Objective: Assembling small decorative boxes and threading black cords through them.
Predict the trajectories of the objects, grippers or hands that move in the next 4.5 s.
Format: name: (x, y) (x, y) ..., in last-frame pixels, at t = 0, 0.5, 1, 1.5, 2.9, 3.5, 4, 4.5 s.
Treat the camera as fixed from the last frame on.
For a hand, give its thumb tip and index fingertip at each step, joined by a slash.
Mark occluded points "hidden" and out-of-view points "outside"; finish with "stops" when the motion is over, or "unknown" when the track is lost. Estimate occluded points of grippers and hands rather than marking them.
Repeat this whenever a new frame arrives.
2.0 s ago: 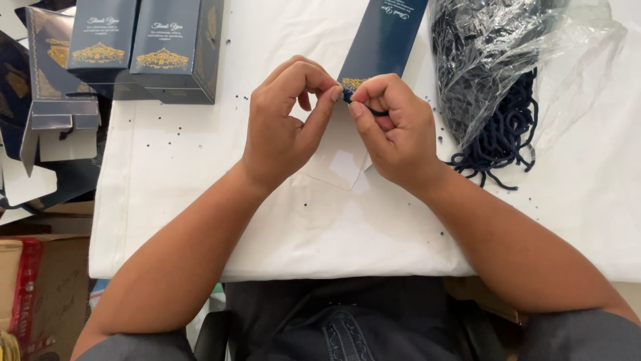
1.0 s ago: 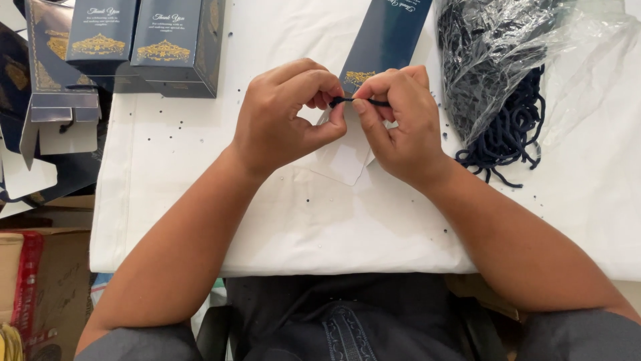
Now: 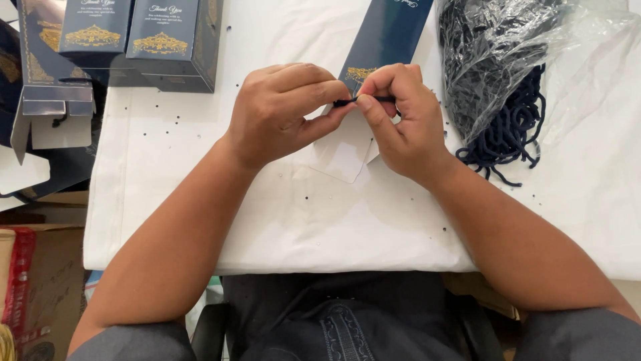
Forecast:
navy gift box with gold ornament: (381, 50) (381, 50) (373, 53) (321, 36) (321, 28) (351, 23) (308, 39) (330, 30)
black cord: (361, 99) (362, 95) (345, 128) (446, 24) (366, 85) (358, 88) (379, 93) (377, 79)
left hand: (354, 97)/(344, 96) (356, 103)/(343, 99) (337, 103)/(338, 32) (269, 38)/(277, 19) (233, 23)/(297, 17) (263, 36)/(331, 20) (317, 103)/(305, 61) (320, 81)/(329, 61)
right hand: (365, 96)/(365, 99) (367, 94)/(370, 98) (387, 111)/(393, 113) (550, 4)/(531, 36) (413, 95)/(376, 90) (359, 91)/(368, 104) (386, 84)/(382, 98) (394, 70)/(377, 58)

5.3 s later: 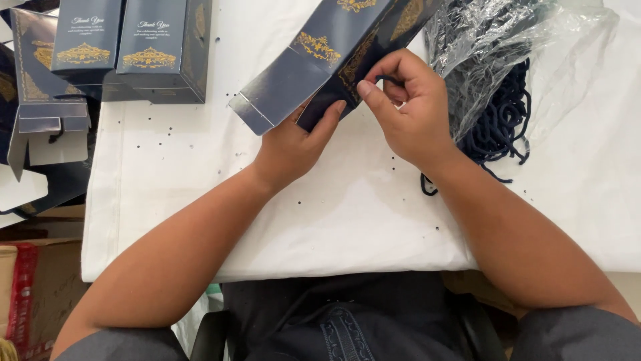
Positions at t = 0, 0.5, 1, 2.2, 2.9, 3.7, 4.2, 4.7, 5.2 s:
black cord: (385, 78) (388, 83) (390, 87) (370, 88) (364, 91) (371, 98) (356, 109) (379, 93) (383, 90)
left hand: (339, 104)/(339, 85) (341, 107)/(338, 83) (345, 112)/(341, 92) (335, 94)/(330, 103) (344, 110)/(331, 77) (336, 104)/(333, 81) (346, 126)/(346, 95) (340, 124)/(344, 86) (329, 145)/(328, 129)
right hand: (367, 81)/(372, 86) (361, 82)/(374, 88) (363, 83)/(375, 92) (373, 76)/(373, 76) (356, 85)/(357, 79) (359, 89)/(360, 92) (357, 93)/(364, 95) (364, 85)/(364, 85) (373, 82)/(372, 84)

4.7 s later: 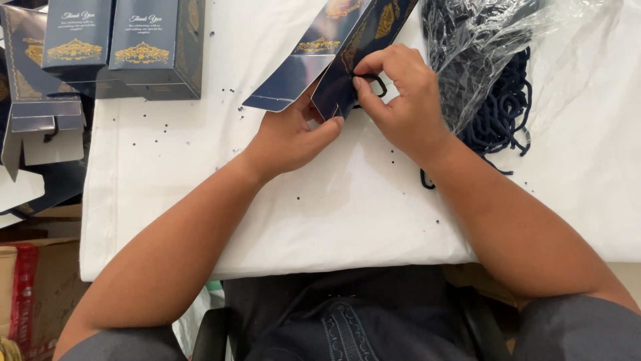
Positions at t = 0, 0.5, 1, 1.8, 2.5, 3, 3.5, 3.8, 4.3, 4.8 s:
navy gift box with gold ornament: (343, 40) (339, 45) (339, 43) (333, 50) (325, 49) (328, 48) (330, 45) (339, 40) stops
black cord: (376, 85) (380, 82) (365, 94) (360, 105) (359, 104) (356, 103) (355, 104) (360, 97) (355, 105) (357, 98)
left hand: (336, 118)/(340, 79) (327, 140)/(325, 124) (309, 103)/(312, 117) (321, 99)/(323, 110) (322, 98)/(326, 107) (327, 97)/(332, 102) (332, 91)/(337, 94) (334, 90)/(340, 91) (339, 94)/(346, 93) (346, 96)/(353, 92)
right hand: (360, 77)/(361, 78) (369, 74)/(368, 76) (353, 93)/(353, 93) (341, 99)/(347, 99) (344, 98)/(349, 98) (344, 97)/(350, 98) (344, 99)/(351, 97) (347, 93)/(351, 93) stops

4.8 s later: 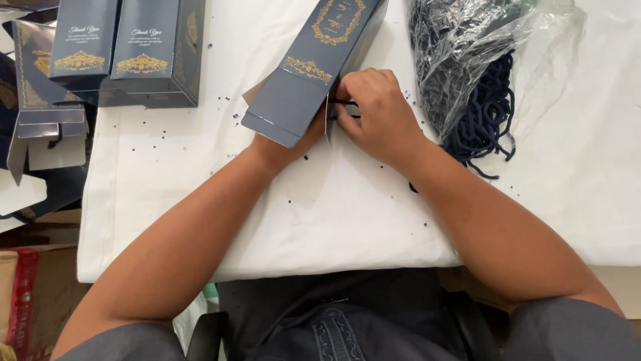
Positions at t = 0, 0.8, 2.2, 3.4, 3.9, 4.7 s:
navy gift box with gold ornament: (322, 52) (313, 54) (320, 38) (289, 50) (307, 44) (317, 47)
black cord: (346, 105) (331, 112) (333, 90) (313, 102) (330, 100) (327, 87)
left hand: (334, 103)/(341, 100) (321, 99)/(329, 91) (323, 120)/(324, 126) (295, 88)/(299, 73) (314, 85)/(319, 88) (318, 94)/(306, 97)
right hand: (337, 102)/(341, 100) (313, 167)/(305, 62) (339, 81)/(354, 90) (316, 115)/(312, 120) (325, 98)/(316, 94) (329, 76)/(350, 100)

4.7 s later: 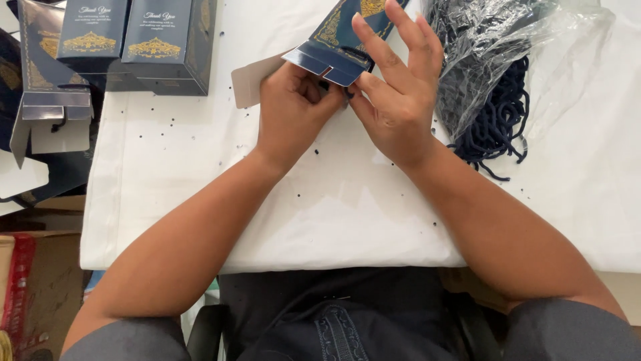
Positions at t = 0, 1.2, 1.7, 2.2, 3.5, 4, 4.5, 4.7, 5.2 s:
navy gift box with gold ornament: (340, 38) (353, 34) (363, 33) (360, 31) (368, 42) (371, 45) (368, 44) (364, 41) (359, 43)
black cord: (349, 80) (357, 62) (366, 59) (357, 63) (335, 56) (347, 59) (348, 66) (346, 67) (343, 70)
left hand: (338, 87)/(325, 89) (327, 61)/(330, 80) (334, 69)/(335, 86) (323, 65)/(325, 89) (310, 67)/(301, 76) (328, 67)/(319, 82) (330, 68)/(328, 78) (327, 68)/(338, 60) (327, 75)/(340, 68)
right hand: (353, 68)/(371, 94) (357, 55)/(368, 68) (357, 59)/(369, 76) (344, 64)/(355, 69) (337, 71)/(337, 70) (344, 71)/(347, 77) (345, 79)/(352, 88) (348, 80)/(355, 86) (343, 85)/(348, 88)

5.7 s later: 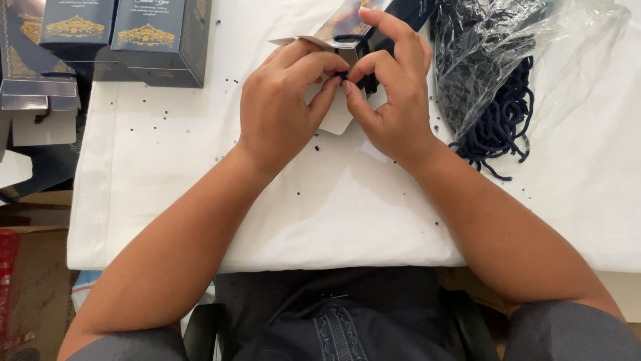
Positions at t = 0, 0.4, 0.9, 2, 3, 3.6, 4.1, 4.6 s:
navy gift box with gold ornament: (361, 36) (359, 37) (362, 37) (361, 33) (361, 25) (366, 25) (368, 20) (360, 20)
black cord: (345, 70) (345, 69) (349, 69) (351, 56) (356, 60) (356, 63) (356, 58) (352, 72)
left hand: (331, 73)/(339, 70) (331, 72)/(335, 69) (339, 72)/(345, 72) (334, 58)/(334, 80) (342, 65)/(345, 74) (347, 70)/(350, 72) (346, 72)/(346, 73) (339, 77)/(335, 78)
right hand: (349, 78)/(351, 81) (350, 75)/(353, 78) (354, 73)/(356, 77) (356, 72)/(356, 76) (353, 68)/(355, 77) (351, 69)/(356, 64) (359, 64)/(354, 62) (362, 70)/(356, 61)

